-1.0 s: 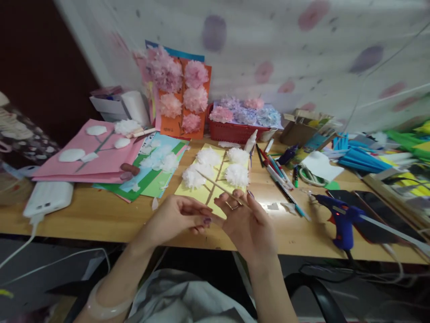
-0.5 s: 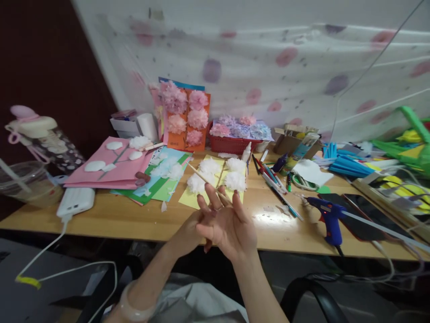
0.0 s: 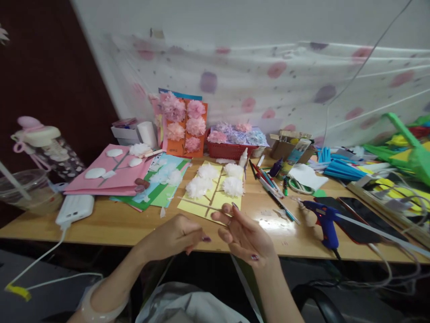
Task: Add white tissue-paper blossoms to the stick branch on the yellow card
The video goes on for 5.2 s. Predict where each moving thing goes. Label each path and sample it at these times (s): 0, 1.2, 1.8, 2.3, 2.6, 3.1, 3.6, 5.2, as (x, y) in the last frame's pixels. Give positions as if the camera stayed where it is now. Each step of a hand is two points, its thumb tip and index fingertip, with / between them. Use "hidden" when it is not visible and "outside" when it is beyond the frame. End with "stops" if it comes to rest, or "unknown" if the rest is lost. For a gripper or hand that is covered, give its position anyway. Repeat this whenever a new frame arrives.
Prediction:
thin wooden stick: (210, 207) (238, 232) (227, 229) (215, 239) (219, 243) (318, 225) (365, 219) hidden
left hand: (209, 234)/(189, 253) (186, 188)/(190, 178) (221, 196)/(227, 191) (233, 208)/(228, 215) (226, 180)/(218, 188) (211, 175)/(206, 179) (189, 179)/(194, 180) (158, 161)/(156, 158)
right hand: (233, 207)/(226, 213) (227, 236)/(224, 232) (211, 216)/(202, 207) (200, 223)/(195, 219) (202, 229)/(199, 219) (350, 204)/(287, 218) (362, 214)/(329, 199) unknown

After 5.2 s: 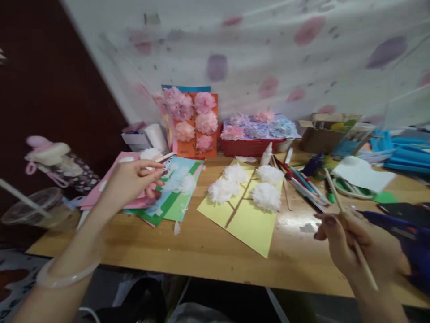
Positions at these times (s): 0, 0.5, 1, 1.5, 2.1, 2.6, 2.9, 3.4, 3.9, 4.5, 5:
thin wooden stick: hidden (308, 227) (306, 228) (308, 236) (285, 246) (278, 252) (276, 253) (281, 250) (284, 251) (295, 238) (254, 188)
small white tissue-paper piece: hidden hidden hidden (183, 173) (231, 213) (231, 221) (230, 220) (231, 226) (231, 226) (215, 199) (218, 195)
left hand: (163, 173)/(162, 167) (182, 183)/(189, 175) (183, 181)/(189, 169) (185, 174)/(187, 162) (230, 214)/(223, 203) (232, 216)/(226, 207) (232, 216)/(225, 206) (236, 223)/(228, 208) (232, 220)/(225, 207) (217, 199)/(206, 184) (217, 195)/(215, 175)

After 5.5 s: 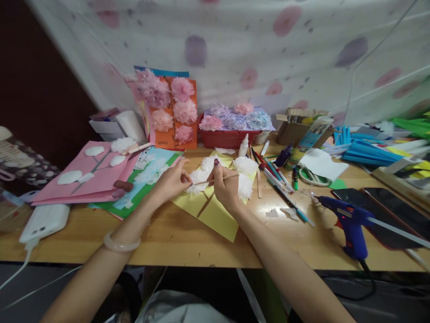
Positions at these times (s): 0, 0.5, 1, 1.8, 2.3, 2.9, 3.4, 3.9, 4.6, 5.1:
thin wooden stick: (216, 180) (220, 179) (232, 172) (236, 171) (223, 170) (219, 172) (221, 171) (222, 170) (221, 172) (219, 171)
small white tissue-paper piece: hidden hidden hidden (165, 171) (184, 172) (188, 177) stops
left hand: (190, 183)/(192, 161) (179, 170)/(182, 159) (160, 166)/(161, 169) (162, 170)/(162, 171) (182, 174)/(181, 163) (189, 180)/(188, 168) (189, 180)/(187, 166) (188, 179)/(187, 166) (190, 183)/(190, 168) (191, 182)/(192, 165)
right hand: (216, 162)/(209, 184) (221, 161)/(212, 181) (241, 158)/(233, 173) (244, 156)/(236, 172) (225, 156)/(217, 170) (224, 158)/(218, 172) (226, 158)/(220, 170) (230, 157)/(226, 169) (227, 157)/(224, 171) (227, 155)/(222, 170)

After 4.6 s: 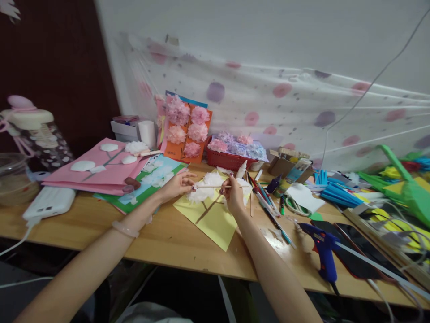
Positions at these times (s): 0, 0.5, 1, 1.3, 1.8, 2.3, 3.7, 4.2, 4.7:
thin wooden stick: (222, 187) (221, 185) (223, 186) (224, 185) (221, 191) (221, 189) (229, 189) stops
left hand: (196, 190)/(196, 178) (197, 190)/(198, 176) (196, 184)/(197, 175) (197, 188)/(197, 175) (195, 186)/(194, 176) (194, 196)/(198, 187) (170, 170)/(173, 166) (171, 184)/(176, 171) (178, 178)/(179, 162)
right hand: (229, 175)/(225, 186) (230, 173)/(224, 185) (229, 175)/(223, 185) (230, 174)/(223, 185) (229, 175)/(221, 191) (228, 174)/(221, 190) (237, 178)/(231, 190) (241, 177)/(237, 187) (240, 178)/(235, 186)

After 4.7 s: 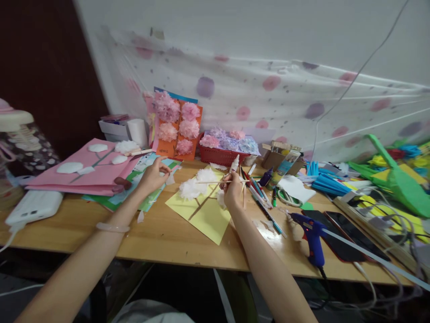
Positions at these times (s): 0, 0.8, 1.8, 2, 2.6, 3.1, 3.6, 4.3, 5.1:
thin wooden stick: (223, 182) (215, 180) (188, 178) (186, 172) (220, 169) (221, 190) stops
small white tissue-paper piece: (170, 179) (166, 164) (173, 167) (169, 165) (181, 175) (194, 185) stops
left hand: (170, 175)/(170, 160) (166, 165)/(161, 156) (169, 168)/(164, 161) (165, 166)/(158, 159) (178, 176)/(179, 167) (194, 189)/(193, 177) (195, 192)/(196, 181) (196, 192)/(195, 179) (196, 189)/(193, 176)
right hand: (232, 172)/(227, 180) (220, 170)/(215, 179) (182, 194)/(182, 198) (179, 181)/(181, 183) (226, 161)/(214, 170) (230, 174)/(224, 190) (232, 173)/(225, 189) (235, 173)/(226, 188) (232, 173)/(223, 188)

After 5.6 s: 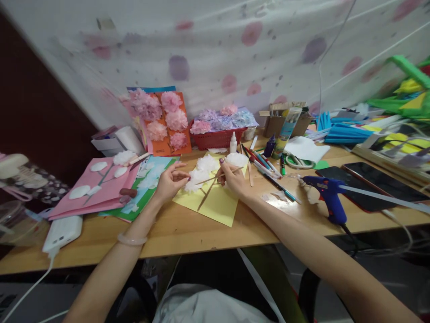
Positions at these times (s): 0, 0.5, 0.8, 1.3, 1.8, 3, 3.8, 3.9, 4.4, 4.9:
small white tissue-paper piece: hidden hidden hidden hidden hidden (173, 178) (190, 181) stops
left hand: (191, 179)/(186, 166) (192, 184)/(191, 172) (191, 184)/(191, 172) (190, 184)/(190, 172) (187, 180)/(188, 171) (173, 179)/(170, 180) (190, 182)/(189, 172) (191, 183)/(190, 173) (191, 182)/(190, 171) (190, 183)/(188, 170)
right hand: (220, 159)/(217, 177) (216, 162)/(214, 177) (216, 162)/(215, 179) (214, 165)/(213, 181) (211, 168)/(212, 182) (224, 161)/(222, 173) (222, 161)/(219, 175) (222, 161)/(219, 175) (225, 159)/(221, 172) (229, 159)/(224, 170)

